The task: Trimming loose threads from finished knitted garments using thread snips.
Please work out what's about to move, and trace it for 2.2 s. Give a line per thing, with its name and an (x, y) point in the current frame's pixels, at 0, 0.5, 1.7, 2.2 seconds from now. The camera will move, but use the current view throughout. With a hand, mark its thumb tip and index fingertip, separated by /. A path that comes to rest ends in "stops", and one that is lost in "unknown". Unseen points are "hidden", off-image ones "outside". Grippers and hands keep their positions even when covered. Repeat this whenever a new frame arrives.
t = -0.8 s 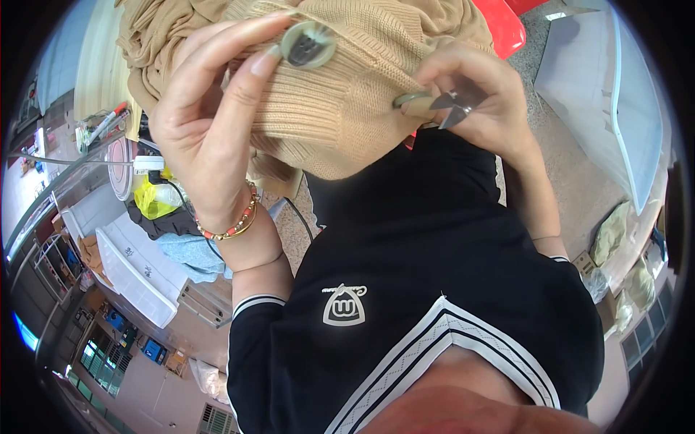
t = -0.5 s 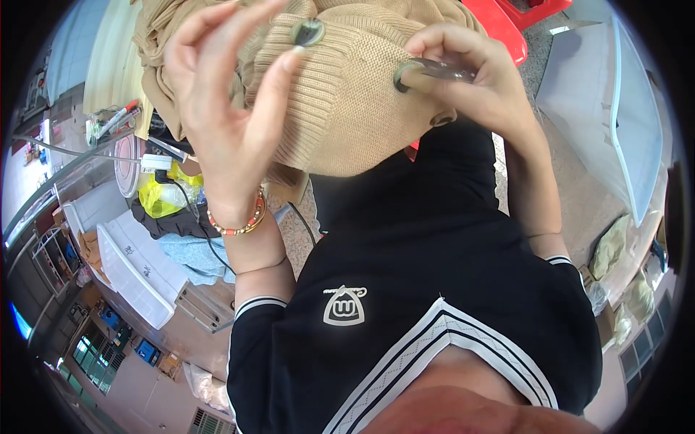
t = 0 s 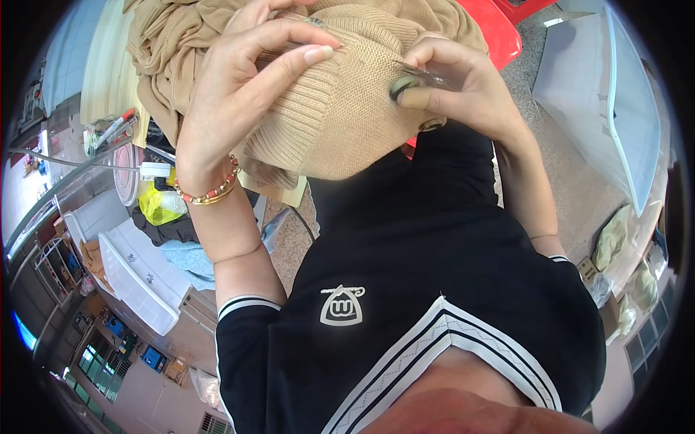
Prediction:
metal thread snips: (426, 76) (425, 79) (437, 91) (441, 98)
left hand: (315, 56)/(332, 43) (208, 23)/(222, 11) (302, 49)/(311, 41) (283, 36)/(285, 26)
right hand: (401, 98)/(399, 77) (404, 102)/(404, 80) (410, 113)/(408, 97) (418, 123)/(418, 103)

